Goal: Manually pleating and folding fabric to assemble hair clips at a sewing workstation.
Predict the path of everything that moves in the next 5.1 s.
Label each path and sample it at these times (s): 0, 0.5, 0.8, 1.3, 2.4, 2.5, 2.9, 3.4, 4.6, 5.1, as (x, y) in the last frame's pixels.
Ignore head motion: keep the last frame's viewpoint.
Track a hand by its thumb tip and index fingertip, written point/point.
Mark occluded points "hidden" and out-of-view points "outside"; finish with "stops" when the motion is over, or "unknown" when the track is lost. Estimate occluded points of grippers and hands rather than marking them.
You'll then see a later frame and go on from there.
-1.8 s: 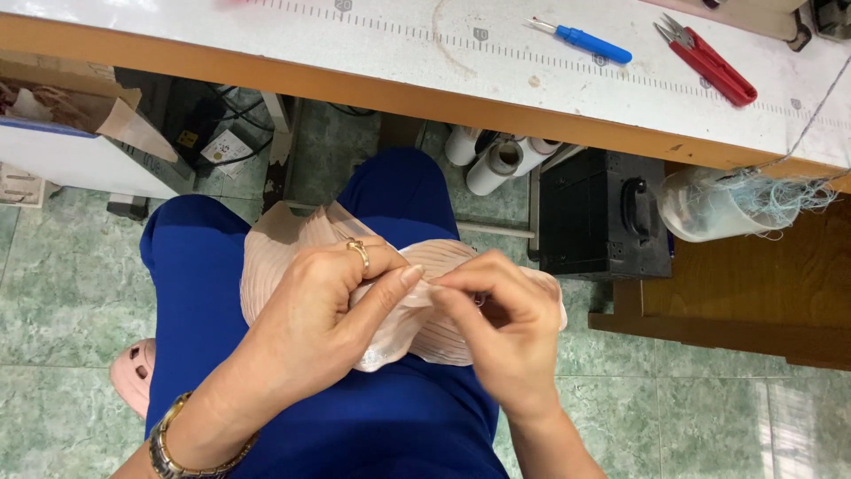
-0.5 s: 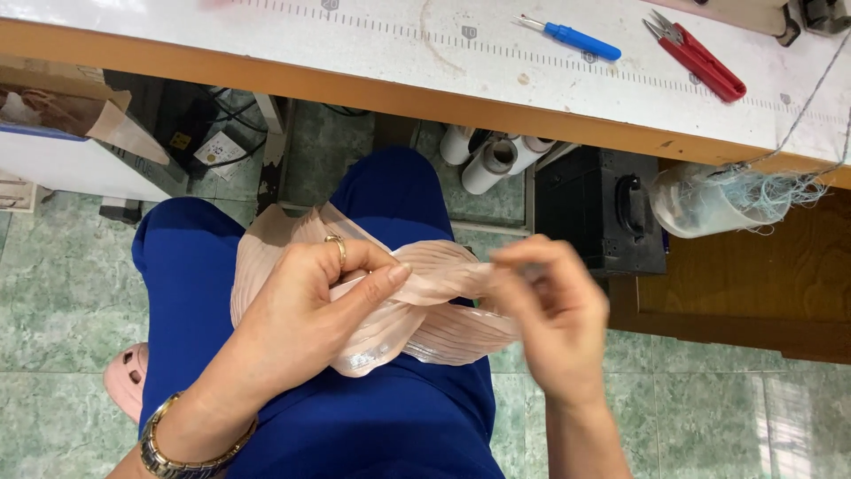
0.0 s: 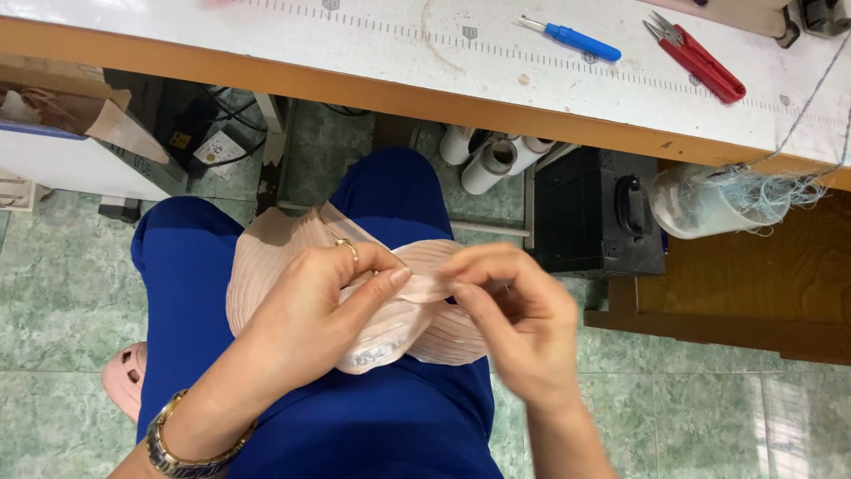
pale pink pleated fabric strip: (406, 299) (406, 284) (408, 285) (402, 291) (405, 295) (405, 296) (410, 284) (403, 297) (404, 302) (395, 313)
left hand: (403, 271)/(413, 290) (387, 259)/(387, 276) (402, 291)/(390, 294) (376, 275)/(373, 305) (404, 300)/(406, 276) (402, 303)/(409, 276) (394, 274)/(386, 270) (392, 271)/(386, 301) (404, 259)/(347, 309) (405, 255)/(355, 308)
right hand: (453, 286)/(455, 288) (437, 287)/(449, 265) (454, 280)/(447, 283) (427, 288)/(425, 288) (451, 292)/(449, 290) (456, 292)/(456, 297) (489, 269)/(487, 280) (466, 281)/(457, 285) (475, 269)/(466, 289) (412, 300)/(414, 277)

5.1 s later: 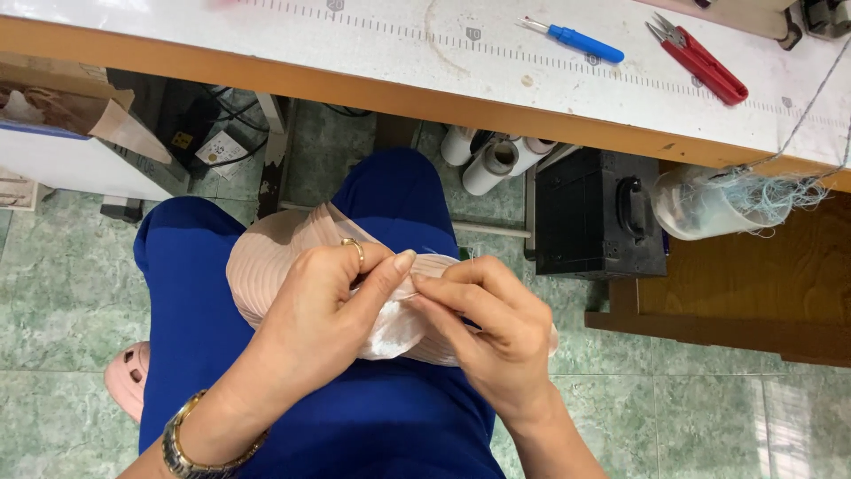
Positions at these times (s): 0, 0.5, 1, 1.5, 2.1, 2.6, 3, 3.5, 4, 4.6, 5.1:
pale pink pleated fabric strip: (399, 313) (417, 290) (413, 298) (412, 294) (387, 281) (403, 293) (418, 302) (414, 314) (423, 297) (410, 310) (419, 294)
left hand: (408, 255)/(358, 307) (419, 299)/(401, 305) (415, 272)/(417, 287) (410, 269)/(408, 284) (354, 215)/(352, 230) (406, 254)/(401, 264) (401, 276)/(406, 292) (416, 284)/(403, 300) (401, 284)/(396, 294) (422, 286)/(411, 282) (421, 286)/(419, 279)
right hand: (415, 299)/(417, 277) (484, 290)/(483, 297) (491, 274)/(491, 287) (466, 287)/(467, 290) (485, 286)/(483, 297) (432, 288)/(435, 276) (467, 275)/(459, 278) (439, 282)/(437, 287) (513, 265)/(508, 280) (438, 304)/(442, 284) (495, 293)/(496, 296)

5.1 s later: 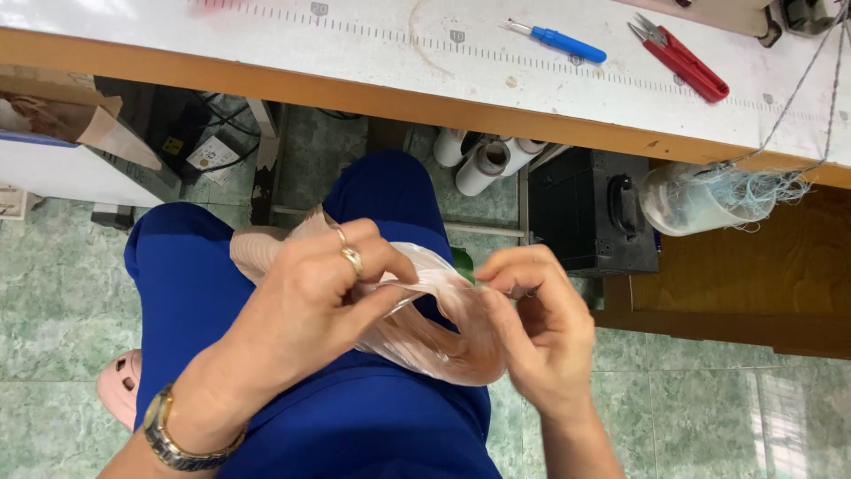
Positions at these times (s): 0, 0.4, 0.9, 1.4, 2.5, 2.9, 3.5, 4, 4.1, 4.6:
pale pink pleated fabric strip: (410, 295) (394, 280) (361, 236) (381, 289) (366, 302) (371, 307) (373, 294) (385, 310) stops
left hand: (412, 287)/(409, 281) (394, 217)/(393, 220) (277, 103)/(283, 103) (361, 271)/(362, 280) (353, 278)/(355, 298) (366, 279)/(365, 295) (361, 267)/(364, 290) (370, 297)/(381, 303) (363, 294)/(372, 308) (368, 301)/(371, 323)
right hand: (484, 293)/(486, 295) (440, 333)/(434, 330) (527, 334)/(521, 349) (546, 264)/(519, 251) (474, 242)/(469, 254) (425, 286)/(433, 297) (448, 280)/(448, 284) (425, 290)/(423, 294) (422, 287)/(419, 289) (417, 287)/(420, 295)

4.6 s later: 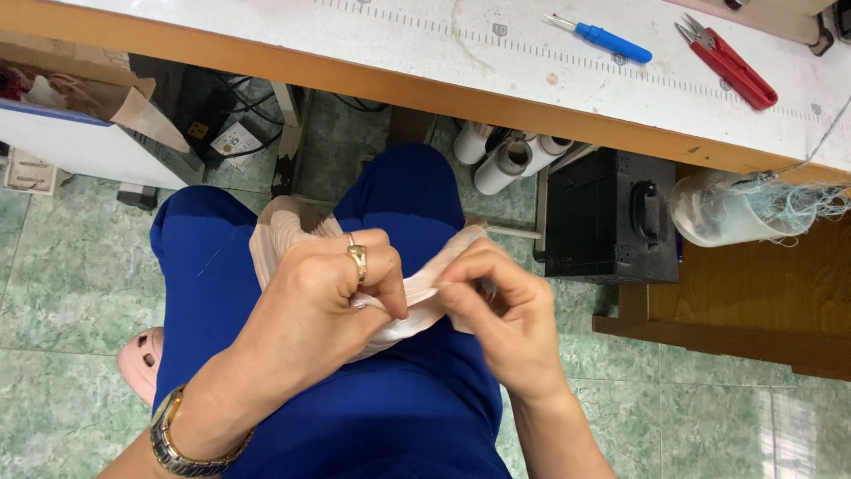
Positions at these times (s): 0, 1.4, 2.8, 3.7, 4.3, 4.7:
left hand: (393, 294)/(396, 316) (389, 258)/(389, 258) (422, 286)/(421, 300) (401, 269)/(405, 281) (420, 278)/(417, 288) (396, 278)/(406, 300)
right hand: (442, 282)/(444, 291) (480, 279)/(482, 287) (476, 276)/(474, 288) (459, 284)/(456, 273) (441, 295)/(447, 299) (460, 287)/(461, 292)

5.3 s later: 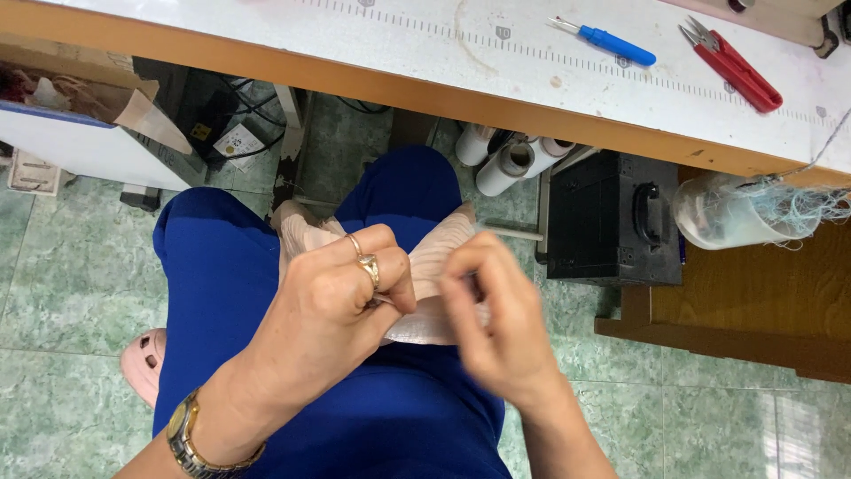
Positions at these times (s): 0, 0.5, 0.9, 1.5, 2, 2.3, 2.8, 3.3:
left hand: (388, 285)/(398, 309) (390, 286)/(392, 309) (422, 297)/(419, 287) (404, 277)/(406, 280) (410, 278)/(413, 308) (411, 285)/(410, 313) (408, 284)/(413, 305) (390, 274)/(393, 290)
right hand: (450, 275)/(452, 289) (439, 289)/(441, 285) (469, 272)/(468, 278) (434, 293)/(433, 291) (431, 289)/(428, 287) (462, 272)/(461, 282) (488, 274)/(483, 288) (498, 268)/(491, 273)

